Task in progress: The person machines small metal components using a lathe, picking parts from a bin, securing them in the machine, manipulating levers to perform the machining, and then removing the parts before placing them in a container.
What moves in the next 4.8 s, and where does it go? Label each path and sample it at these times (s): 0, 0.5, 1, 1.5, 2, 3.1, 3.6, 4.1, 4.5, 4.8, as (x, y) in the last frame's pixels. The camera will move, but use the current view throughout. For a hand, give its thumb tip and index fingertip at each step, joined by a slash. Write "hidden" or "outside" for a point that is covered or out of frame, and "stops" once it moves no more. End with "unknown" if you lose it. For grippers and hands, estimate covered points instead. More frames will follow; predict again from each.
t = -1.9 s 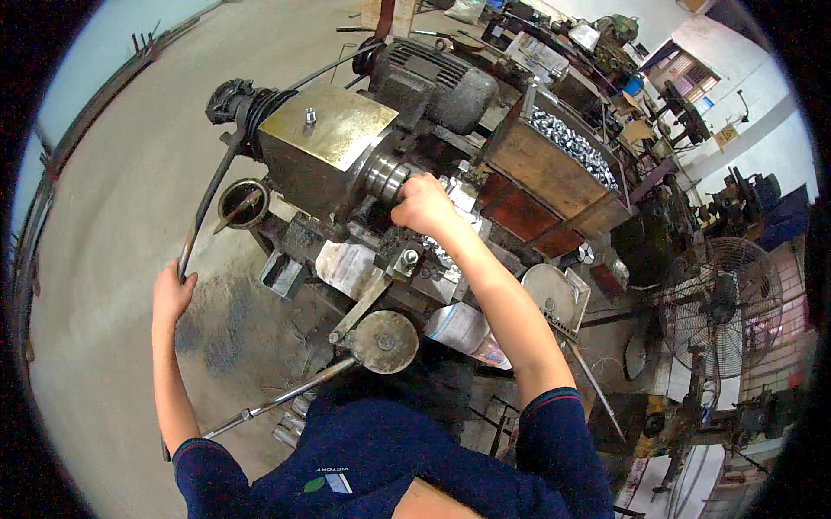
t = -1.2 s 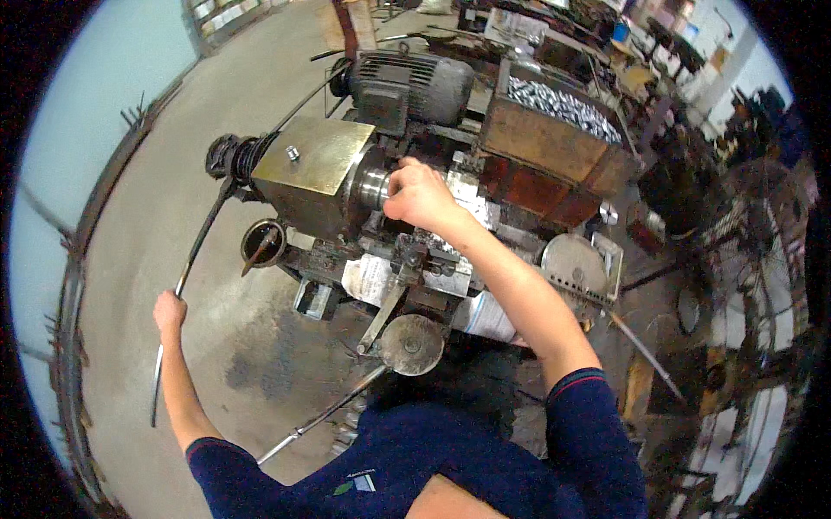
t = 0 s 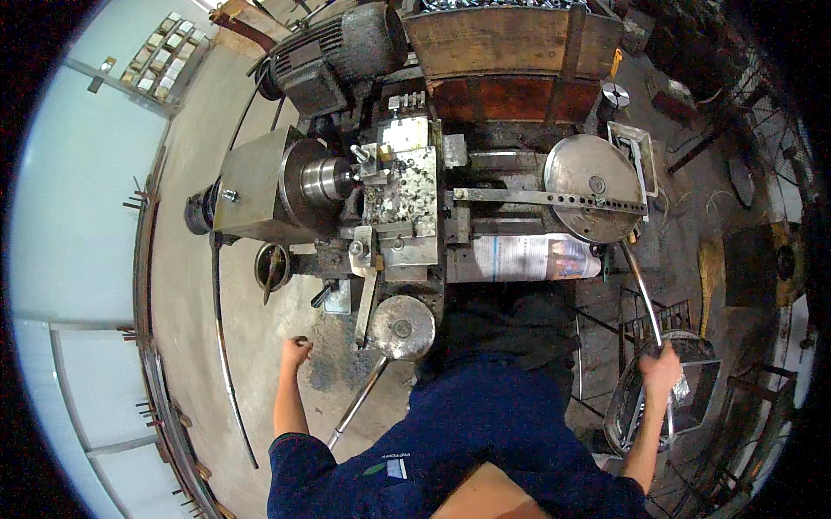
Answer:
long steel feed lever on large disc: (652, 318) (639, 334) (685, 289) (644, 364) stops
short black switch handle: (322, 296) (322, 296) (322, 296) (328, 293) (287, 317) (287, 317) (287, 317) hidden hidden hidden
small metal fitting: (355, 174) (355, 174) (355, 174) (355, 174) (355, 174) (389, 238) (408, 242) (491, 75) hidden hidden
left hand: (311, 343)/(307, 339) (313, 328)/(309, 323) (311, 317)/(306, 312) (347, 293)/(337, 297) (289, 296)/(284, 288) (370, 259)/(350, 218) (366, 248)/(392, 225) (320, 273)/(333, 252) (227, 216)/(218, 208) (234, 187)/(227, 186)
right hand: (651, 356)/(664, 347) (629, 372)/(643, 364) (694, 310)/(703, 304) (669, 269)/(691, 239) (460, 203)/(439, 166) (390, 306)/(385, 280) (409, 311)/(382, 280) (488, 115)/(461, 96) (486, 122)/(457, 84) (519, 184)/(502, 153)

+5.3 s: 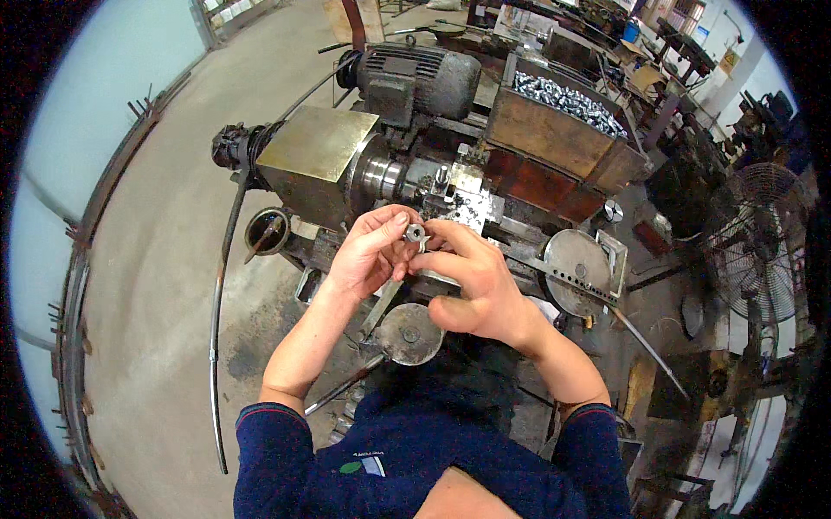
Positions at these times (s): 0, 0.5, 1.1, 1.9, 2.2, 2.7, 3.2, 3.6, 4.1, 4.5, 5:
long curved clamping lever: (217, 296) (217, 296) (214, 298) (188, 255) (202, 270) stops
long steel feed lever on large disc: (652, 350) (652, 350) (652, 350) (652, 350) (656, 351) (613, 384) (582, 399) (582, 394) (581, 387) (638, 350) (651, 345)
lathe carriage with tool post: (462, 208) (462, 208) (462, 208) (462, 208) (462, 208) (438, 226) (430, 228) (439, 226) (450, 220) (485, 212) (460, 221)
small metal fitting: (414, 234) (416, 244) (399, 183) (407, 189) stops
left hand: (401, 212)/(417, 226) (419, 253)/(416, 249) (221, 296)/(211, 283) (204, 253)/(195, 244) (311, 300)/(302, 289) (286, 315)/(282, 303) (328, 402)/(335, 394) (329, 401)/(338, 395) (328, 400)/(336, 394) (332, 401)/(340, 393) (294, 296)/(284, 285)
right hand: (439, 304)/(424, 263) (432, 288)/(421, 274) (408, 204)/(413, 195) (453, 201)/(448, 178) (616, 300)/(621, 287) (610, 410)/(624, 398) (568, 450)/(580, 440) (564, 448)/(577, 439) (563, 447)/(572, 442) (649, 378)/(658, 374) (604, 380)/(616, 368)

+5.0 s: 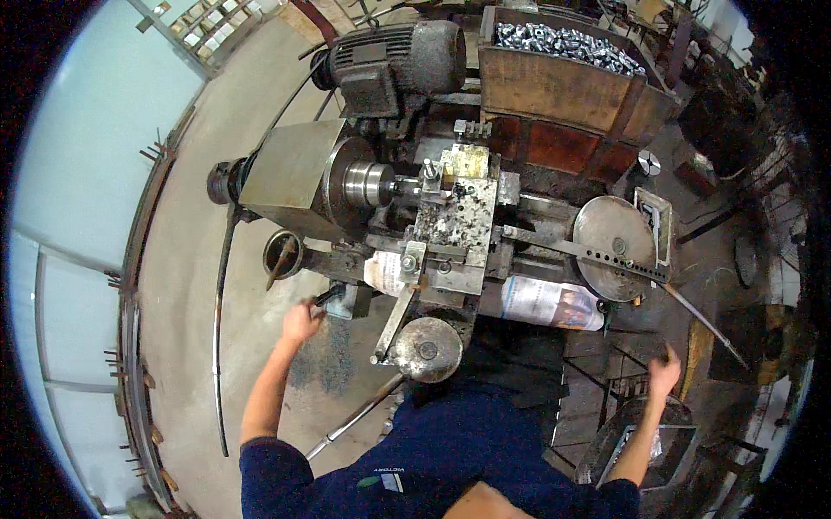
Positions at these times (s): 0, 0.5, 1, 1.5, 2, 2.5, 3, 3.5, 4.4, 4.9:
long curved clamping lever: (217, 314) (217, 314) (217, 314) (243, 332) (239, 336) (239, 336) (239, 336) (239, 336) (236, 299) (234, 286)
short black switch handle: (322, 300) (342, 292) (332, 300) stops
small metal fitting: (400, 187) (400, 187) (404, 181) (402, 181) (419, 248) (459, 275) (465, 276) (475, 275) hidden hidden
left hand: (323, 310)/(313, 301) (348, 301)/(336, 299) (217, 281)/(212, 278) (263, 335)/(250, 343) (408, 267)/(393, 217) (447, 285)/(456, 245) (444, 278)/(471, 253) (454, 271)/(481, 254) (232, 297)/(226, 287) (242, 289)/(247, 286)
right hand: (659, 360)/(670, 345) (659, 342)/(664, 323) (421, 210)/(414, 191) (408, 199)/(412, 189) (433, 303)/(435, 278) (466, 336)/(458, 304) (478, 338)/(457, 305) (478, 322)/(462, 301) (609, 167)/(608, 140) (697, 363)/(706, 346)

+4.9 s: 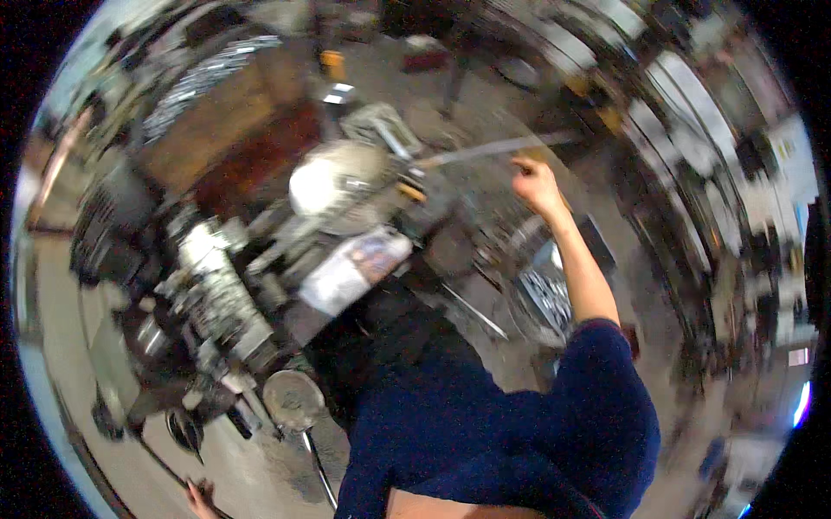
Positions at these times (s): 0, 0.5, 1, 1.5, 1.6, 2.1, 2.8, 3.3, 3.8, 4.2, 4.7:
long curved clamping lever: (179, 480) (183, 457) (183, 457) (183, 457) (183, 457) (183, 457) (183, 457) (183, 457) (183, 457) (183, 457) (215, 499)
small metal fitting: hidden hidden hidden hidden hidden (535, 280) (460, 237) (292, 309) (260, 321) (188, 287) (184, 284)
left hand: (189, 477)/(191, 472) (196, 481)/(190, 468) (184, 472)/(186, 466) (184, 474)/(186, 470) (184, 473)/(186, 469) (185, 473)/(188, 469) (176, 419)/(172, 403) (256, 342)/(288, 339) (238, 360)/(242, 357) (183, 439)/(162, 427) (227, 492)/(223, 496)
right hand: (522, 184)/(518, 165) (560, 277)/(561, 277) (538, 285)/(537, 278) (542, 288)/(540, 279) (544, 286)/(542, 277) (541, 293)/(539, 285) (483, 288)/(464, 254) (327, 372)/(278, 351) (286, 391)/(248, 375) (206, 330)/(193, 315) (182, 321)/(181, 305)

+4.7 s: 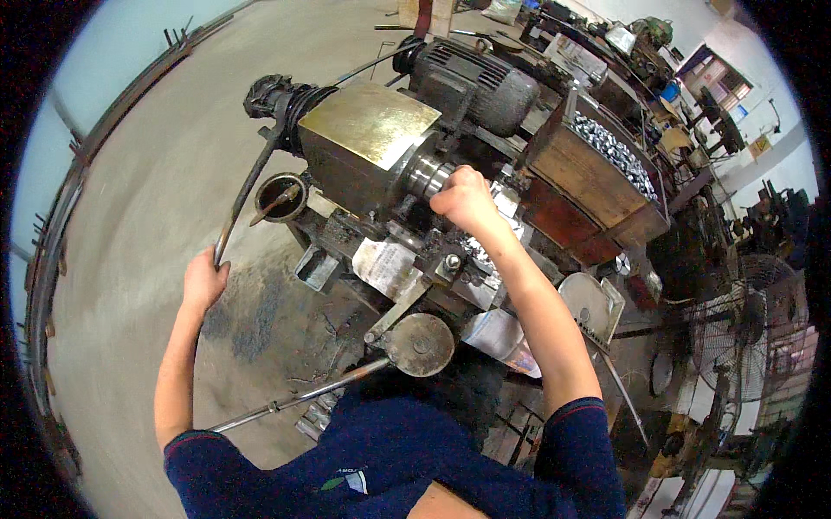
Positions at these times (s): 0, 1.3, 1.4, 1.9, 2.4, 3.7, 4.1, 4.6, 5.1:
long curved clamping lever: (218, 253) (196, 221) (196, 221) (196, 221) (196, 221) (185, 223) (222, 232) (230, 209) (291, 182)
long steel feed lever on large disc: (625, 396) (621, 402) (607, 407) (554, 425) (581, 424) (626, 398) stops
lathe carriage with tool post: (486, 247) (486, 247) (481, 243) (470, 237) (459, 237) (485, 240) stops
small metal fitting: (449, 184) (431, 190) (431, 190) (431, 190) (431, 190) (422, 180) (445, 187) hidden hidden
left hand: (225, 263)/(215, 256) (286, 266)/(285, 252) (274, 279)/(271, 267) (269, 310)/(267, 302) (276, 271)/(271, 262) (188, 225)/(179, 225) (222, 259)/(213, 257) (226, 234)/(227, 230) (259, 257)/(260, 250)
right hand: (441, 201)/(450, 195) (614, 414)/(627, 400) (601, 423)/(616, 411) (535, 455)/(548, 450) (578, 436)/(587, 436) (438, 220)/(440, 205) (465, 216)/(471, 203) (562, 278)/(579, 246) (545, 487)/(546, 486)

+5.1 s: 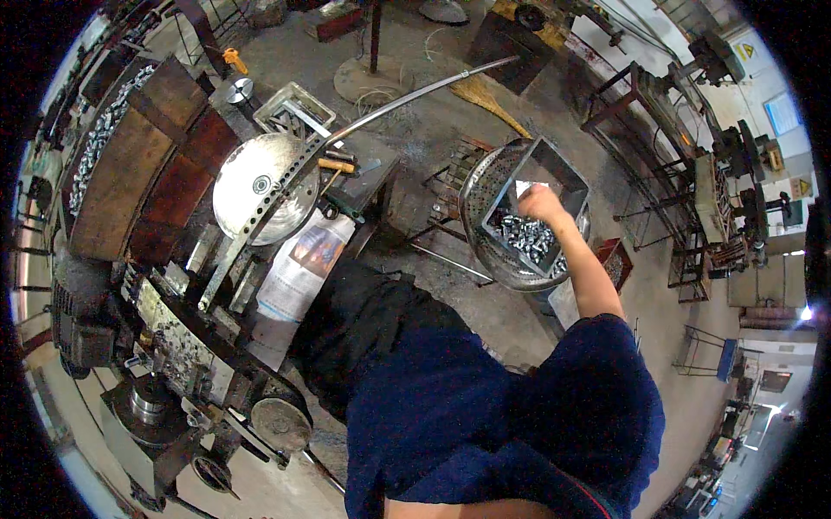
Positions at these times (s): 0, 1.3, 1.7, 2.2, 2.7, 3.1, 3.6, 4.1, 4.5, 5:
long curved clamping lever: (195, 509) outside outside outside outside stops
long steel feed lever on large disc: (418, 92) (418, 92) (418, 92) (418, 92) (418, 92) (425, 89) (437, 184) (426, 206) (425, 106) (415, 93)
short black switch handle: (256, 455) (256, 455) (256, 455) (256, 455) (256, 455) (257, 454) (262, 446) (262, 446) (265, 454) (263, 435)
lathe carriage with tool post: (179, 335) (179, 335) (179, 335) (179, 335) (179, 335) (179, 335) (199, 330) (204, 325) (211, 316) (219, 293)
small metal fitting: hidden (173, 320) (152, 353) (152, 353) (159, 368) stops
left hand: outside outside outside outside (264, 471)/(260, 471) (264, 455)/(258, 453) (310, 475)/(308, 474) (291, 458)/(286, 456) (266, 460)/(257, 462) (270, 435)/(265, 442)
right hand: (519, 205)/(518, 200) (203, 354)/(177, 357) (173, 383)/(161, 372) (163, 390)/(158, 380) (195, 328)/(168, 321) (386, 112)/(372, 93) (456, 203)/(458, 186) (450, 229)/(456, 214) (434, 113)/(437, 98) (382, 121)/(369, 89)

